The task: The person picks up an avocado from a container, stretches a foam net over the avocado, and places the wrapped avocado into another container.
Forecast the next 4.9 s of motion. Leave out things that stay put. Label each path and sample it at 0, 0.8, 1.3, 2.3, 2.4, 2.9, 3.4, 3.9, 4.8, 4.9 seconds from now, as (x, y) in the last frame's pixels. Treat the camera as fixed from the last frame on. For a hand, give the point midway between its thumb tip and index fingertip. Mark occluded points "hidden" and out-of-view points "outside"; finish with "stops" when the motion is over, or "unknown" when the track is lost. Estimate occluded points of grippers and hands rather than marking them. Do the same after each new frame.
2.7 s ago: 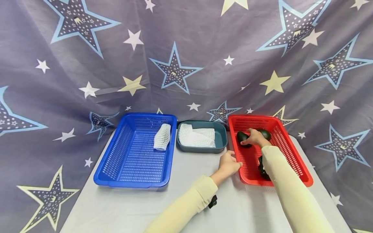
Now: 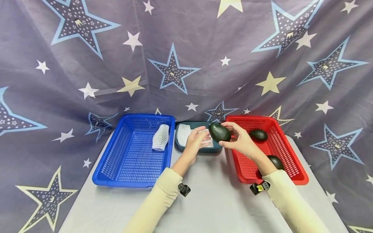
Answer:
dark green avocado: (220, 133) (208, 140) (207, 146) (206, 157) (206, 157) (205, 159) stops
left hand: (202, 130) (196, 137) (196, 142) (195, 154) stops
right hand: (215, 133) (207, 139) (207, 145) (206, 157) (206, 157) (205, 158) (203, 142) (201, 136) (205, 128) (207, 126)

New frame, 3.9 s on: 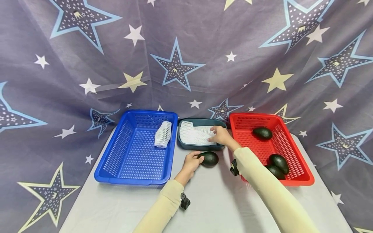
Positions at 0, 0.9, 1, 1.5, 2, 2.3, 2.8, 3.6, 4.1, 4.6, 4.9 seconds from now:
white foam net sleeve: (202, 133) (203, 131) (205, 130) (209, 117) (206, 130) (207, 133) (206, 133) (205, 143) (207, 149) (212, 148) (211, 150)
left hand: (197, 154) (198, 154) (198, 153) (196, 140) (199, 135) (199, 138) (196, 137) (200, 146) stops
right hand: (204, 134) (208, 126) (210, 124) (215, 122) (208, 138) (207, 140) (207, 139) (203, 146) (205, 143) (212, 145) (216, 148)

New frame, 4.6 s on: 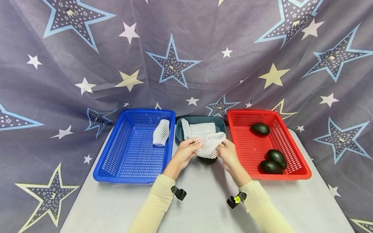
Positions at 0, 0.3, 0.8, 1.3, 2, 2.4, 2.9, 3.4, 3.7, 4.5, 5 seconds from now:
white foam net sleeve: (209, 145) (209, 147) (215, 150) (216, 151) (211, 153) (208, 153) (204, 151) (202, 153) (203, 153) (202, 154) (202, 156)
left hand: (197, 142) (198, 145) (201, 145) (202, 146) (196, 147) (194, 150) (191, 150) (189, 153) (190, 153) (189, 154) (188, 156)
right hand: (209, 143) (213, 145) (217, 148) (219, 154) (211, 158) (209, 155) (206, 151) (204, 153) (205, 153) (204, 154) (203, 156)

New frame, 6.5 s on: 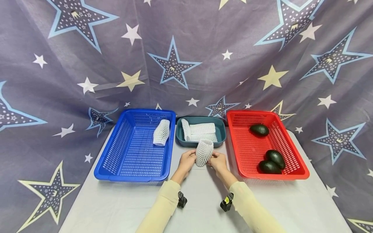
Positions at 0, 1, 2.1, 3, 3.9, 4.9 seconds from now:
dark green avocado: (203, 155) (205, 152) (204, 148) (193, 135) (155, 116) (147, 130)
white foam net sleeve: (204, 153) (205, 150) (204, 147) (193, 134) (154, 115) (147, 128)
left hand: (192, 153) (197, 156) (195, 150) (188, 136) (148, 120) (144, 133)
right hand: (203, 157) (200, 154) (201, 150) (197, 138) (166, 150) (165, 154)

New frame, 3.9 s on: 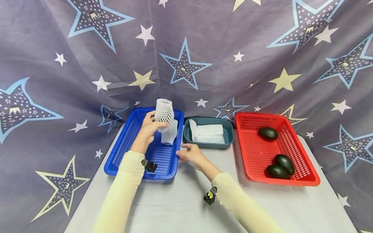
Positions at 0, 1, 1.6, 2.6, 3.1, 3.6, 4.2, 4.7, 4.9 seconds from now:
dark green avocado: (164, 115) (156, 129) (155, 132) stops
white foam net sleeve: (164, 115) (156, 127) (156, 130) stops
left hand: (158, 119) (152, 132) (149, 132) (146, 133) (155, 120) (209, 131) (238, 153) stops
right hand: (174, 149) (172, 153) (173, 153) (173, 154) (176, 149) (224, 117) (265, 146) (271, 154) (273, 157)

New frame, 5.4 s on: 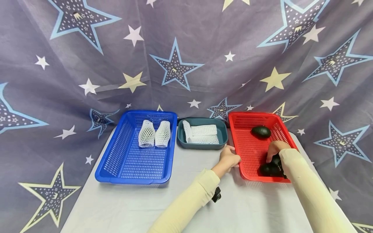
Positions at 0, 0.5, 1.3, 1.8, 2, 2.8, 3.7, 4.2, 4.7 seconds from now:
dark green avocado: (276, 159) (275, 153) (241, 127) (220, 133) (216, 138) (207, 155) (202, 161) stops
left hand: (231, 156) (231, 156) (224, 142) (208, 131) (205, 132) (199, 149) (196, 155) stops
right hand: (266, 156) (264, 150) (237, 121) (219, 131) (214, 136) (204, 153) (200, 159) (201, 158) (199, 145)

